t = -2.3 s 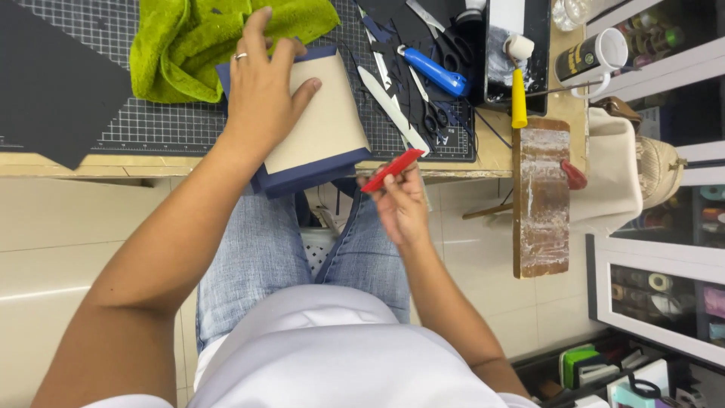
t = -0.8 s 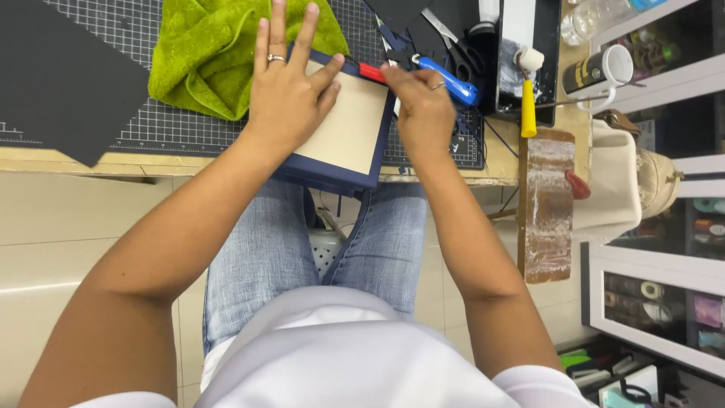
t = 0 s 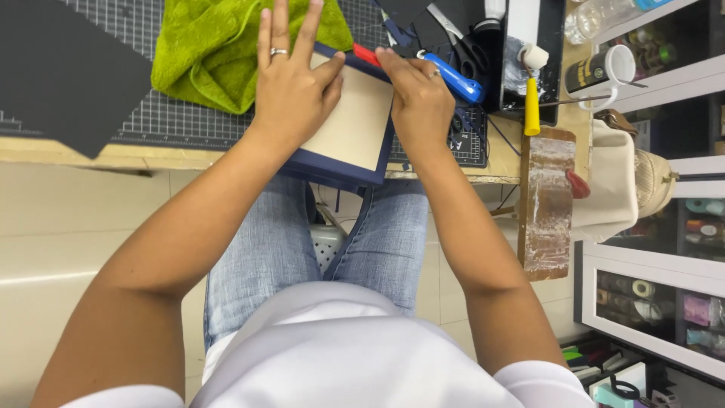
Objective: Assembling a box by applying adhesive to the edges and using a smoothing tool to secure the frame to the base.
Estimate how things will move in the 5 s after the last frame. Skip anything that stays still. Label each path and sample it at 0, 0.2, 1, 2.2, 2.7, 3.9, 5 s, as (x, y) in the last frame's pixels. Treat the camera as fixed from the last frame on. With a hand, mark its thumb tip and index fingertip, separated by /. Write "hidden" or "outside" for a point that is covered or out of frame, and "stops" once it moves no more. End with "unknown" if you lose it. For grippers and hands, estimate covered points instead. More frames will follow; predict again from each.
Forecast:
navy blue box with cream panel: (335, 119) (335, 118) (337, 133) (334, 127) (335, 137) (338, 119) (310, 110)
red plastic smoothing tool: (367, 54) (355, 67) (351, 75) (330, 45) (314, 54) (308, 145) (345, 114)
green towel: (224, 48) (224, 48) (224, 48) (224, 48) (224, 48) (314, 21) hidden
left hand: (341, 73)/(341, 64) (339, 77)/(343, 24) (322, 73)/(327, 69) (332, 128)/(327, 127) (332, 127)/(327, 125) (323, 68)/(349, 34) unknown
right hand: (398, 82)/(377, 58) (390, 93)/(365, 68) (388, 96)/(363, 74) (365, 80)/(343, 56) (348, 84)/(328, 58) (295, 174)/(308, 117) (320, 119)/(344, 80)

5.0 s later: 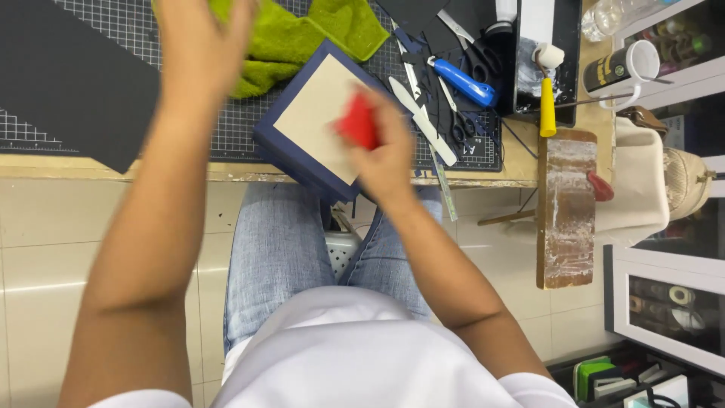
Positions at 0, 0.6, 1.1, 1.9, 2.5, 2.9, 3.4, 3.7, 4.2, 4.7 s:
navy blue box with cream panel: (324, 119) (316, 108) stops
red plastic smoothing tool: (358, 122) (419, 134) (381, 51) (381, 105) (381, 115) (387, 64) (363, 118) (365, 116) (373, 120) (376, 62)
right hand: (334, 127)/(357, 89) (402, 131)/(406, 127) (386, 68)/(396, 35) (387, 122)/(389, 89) (389, 130)/(388, 100) (394, 79)/(399, 46) (381, 121)/(371, 93) (381, 121)/(374, 93) (380, 133)/(374, 105) (386, 73)/(383, 43)

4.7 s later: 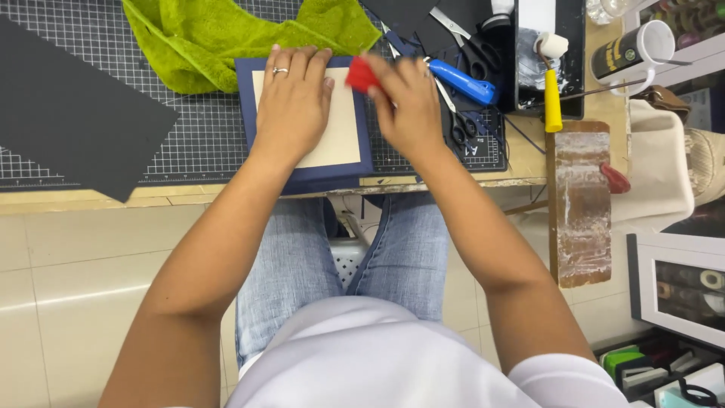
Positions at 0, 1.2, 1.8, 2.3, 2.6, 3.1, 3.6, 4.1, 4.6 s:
red plastic smoothing tool: (361, 75) (367, 125) (368, 91) (365, 135) (366, 115) (370, 153) (371, 160) (371, 153) (383, 157)
right hand: (373, 85)/(367, 56) (381, 125)/(369, 104) (380, 94)/(371, 72) (381, 135)/(370, 116) (380, 116)/(368, 96) (387, 154)/(375, 141) (390, 158)/(375, 149) (389, 155)/(376, 145) (395, 156)/(386, 144)

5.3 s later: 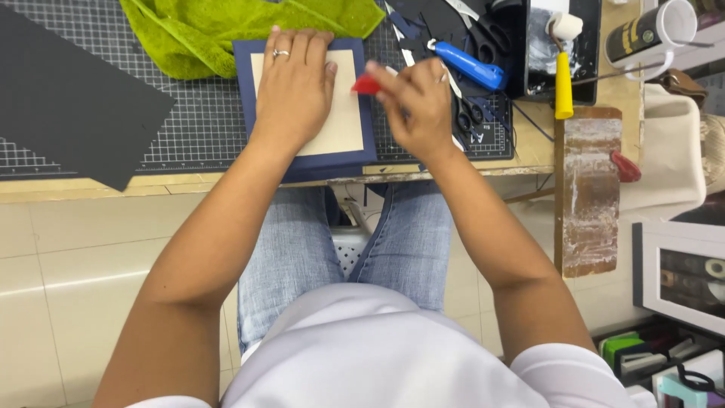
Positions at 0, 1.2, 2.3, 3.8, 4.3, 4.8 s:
red plastic smoothing tool: (366, 85) (359, 57) (386, 61) (379, 144) (420, 132) (406, 119)
right hand: (385, 84)/(375, 61) (373, 67)/(360, 39) (381, 73)/(388, 46) (402, 140)/(380, 129) (402, 124)/(415, 107) (394, 108)/(405, 98)

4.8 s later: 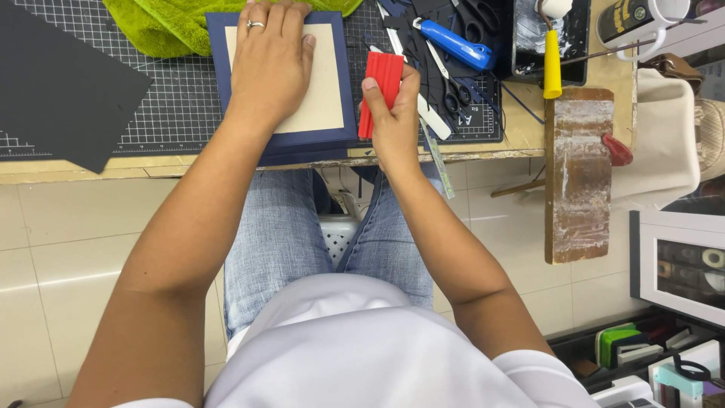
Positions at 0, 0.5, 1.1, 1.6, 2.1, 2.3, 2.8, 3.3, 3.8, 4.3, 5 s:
red plastic smoothing tool: (382, 88) (371, 37) outside (336, 21) (366, 130) (375, 120) (367, 72) (471, 88) (475, 106) (467, 89) (372, 139)
left hand: (309, 37)/(306, 9) (310, 38)/(306, 6) (311, 39)/(305, 5) (312, 40)/(306, 5) (311, 38)/(306, 6) (312, 36)/(307, 4) (310, 40)/(307, 7) (293, 40)/outside (228, 85)/(202, 57) (313, 109)/(306, 78) (314, 108)/(306, 78)
right hand: (372, 80)/(385, 71) (360, 31)/(377, 19) (381, 13)/outside (351, 31)/outside (377, 137)/(363, 109) (370, 122)/(370, 110) (361, 83)/(357, 80) (472, 93)/(489, 67) (355, 73)/(354, 59) (463, 88)/(475, 74) (384, 127)/(373, 126)

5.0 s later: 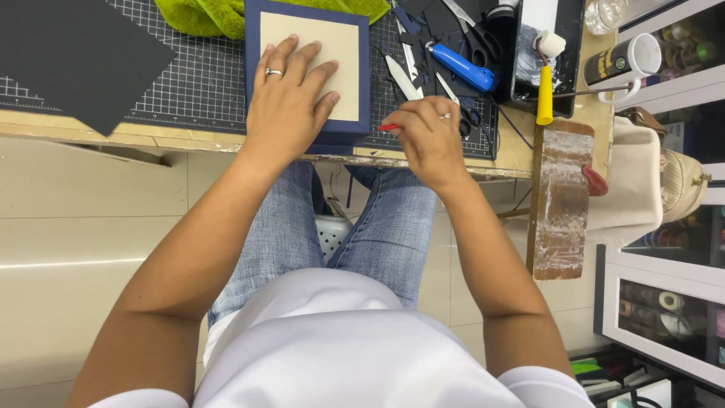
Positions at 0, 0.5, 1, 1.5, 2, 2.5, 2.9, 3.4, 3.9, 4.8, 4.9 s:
navy blue box with cream panel: (308, 75) (307, 76) (305, 75) (306, 76) (305, 71) (306, 76) (305, 82) (314, 76) (337, 115) (336, 103) (338, 104)
red plastic smoothing tool: (391, 127) (364, 121) (365, 127) (359, 112) (362, 4) (355, 18) (468, 105) (473, 126) stops
left hand: (336, 96)/(333, 67) (337, 97)/(333, 67) (336, 96)/(332, 66) (336, 96)/(333, 66) (335, 95)/(329, 66) (336, 95)/(330, 66) (306, 94)/(307, 62) (267, 93)/(238, 48) (270, 100)/(270, 81) (398, 105)/(417, 98) (380, 97)/(411, 62)
right hand: (399, 123)/(389, 120) (376, 119)/(364, 120) (381, 120)/(364, 123) (366, 109)/(360, 110) (369, 17)/outside (361, 32)/(361, 0) (470, 103)/(487, 81) (397, 77)/(379, 73) (437, 126)/(411, 148) (391, 130)/(418, 94) (392, 129)/(414, 95)

